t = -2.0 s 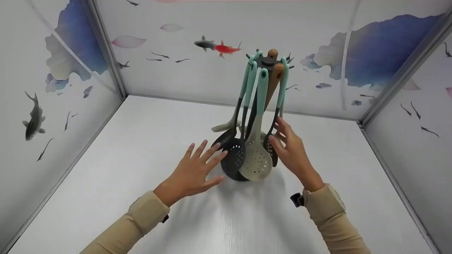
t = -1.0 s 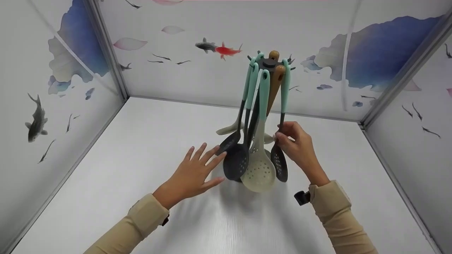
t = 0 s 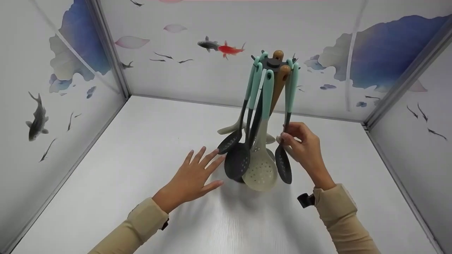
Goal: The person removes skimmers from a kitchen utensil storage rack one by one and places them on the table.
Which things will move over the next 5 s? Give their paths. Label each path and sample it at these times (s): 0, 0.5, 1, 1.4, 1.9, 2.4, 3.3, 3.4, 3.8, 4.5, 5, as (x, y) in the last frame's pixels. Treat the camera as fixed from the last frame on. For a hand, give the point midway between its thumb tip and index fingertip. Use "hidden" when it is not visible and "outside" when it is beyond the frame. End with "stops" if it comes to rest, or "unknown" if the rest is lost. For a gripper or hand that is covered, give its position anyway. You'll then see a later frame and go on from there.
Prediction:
dark gray skimmer with teal handle: (286, 127) (292, 128) (298, 139) (300, 151) (289, 168) (285, 174) (283, 174) (283, 173) stops
right hand: (286, 132) (289, 133) (295, 142) (298, 151) (291, 162) (286, 170) (285, 174) (285, 173) (293, 156) (277, 117) (265, 114)

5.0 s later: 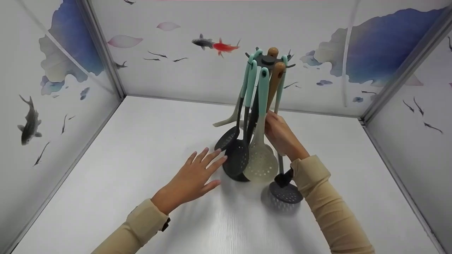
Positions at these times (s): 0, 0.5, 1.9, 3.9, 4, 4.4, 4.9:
white skimmer with wooden handle: (272, 94) (272, 94) (281, 71) (274, 106) (265, 128) (248, 144) (233, 155)
left hand: (226, 170) (237, 168) (286, 71) (288, 104) (281, 110) (244, 126) (213, 143)

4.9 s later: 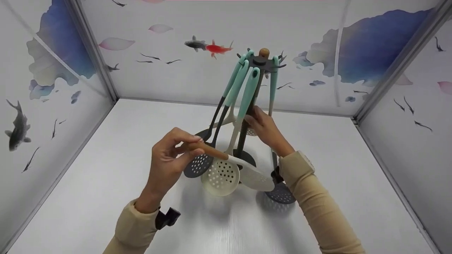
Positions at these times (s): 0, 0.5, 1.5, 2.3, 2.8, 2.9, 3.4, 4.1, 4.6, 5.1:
white skimmer with wooden handle: (227, 157) (219, 165) (195, 162) (195, 153) (209, 161) (208, 161) (206, 162) (200, 158) (197, 155) (200, 154)
left hand: (206, 146) (189, 156) (177, 146) (197, 135) (212, 177) (215, 180) (203, 178) (193, 171) (193, 169) (203, 154)

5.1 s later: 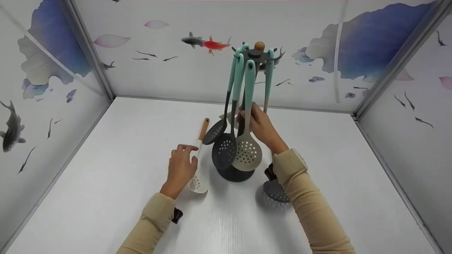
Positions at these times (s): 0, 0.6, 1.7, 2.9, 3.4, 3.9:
beige skimmer with teal handle: (248, 119) (248, 119) (245, 124) (247, 122) (244, 125) (229, 135)
left hand: (201, 153) (240, 127) (251, 119) (253, 120) (250, 123) (235, 132)

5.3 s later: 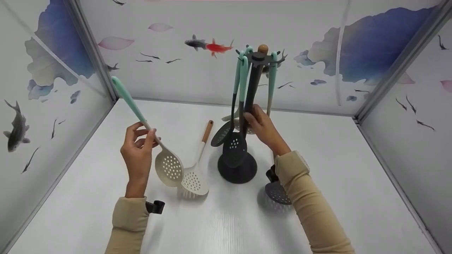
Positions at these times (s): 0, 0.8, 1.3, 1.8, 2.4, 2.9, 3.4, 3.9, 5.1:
beige skimmer with teal handle: (150, 132) (164, 133) (167, 138) (172, 139) (171, 146) (172, 150) stops
left hand: (156, 127) (169, 126) (173, 130) (175, 137) (179, 147) (187, 151) (189, 154) (189, 153) (228, 121)

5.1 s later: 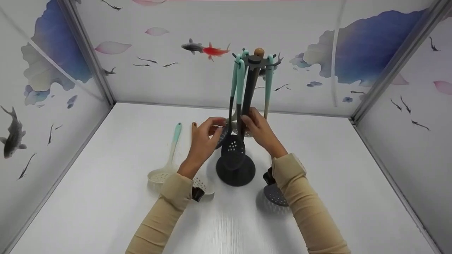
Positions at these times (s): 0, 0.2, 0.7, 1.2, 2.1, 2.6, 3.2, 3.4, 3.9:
black skimmer with teal handle: (239, 118) (239, 118) (238, 121) (228, 122) (226, 124) (224, 123) (205, 123) (193, 127) (156, 129)
left hand: (226, 124) (236, 124) (242, 127) (233, 130) (230, 132) (229, 132) (210, 130) (199, 133) (162, 134)

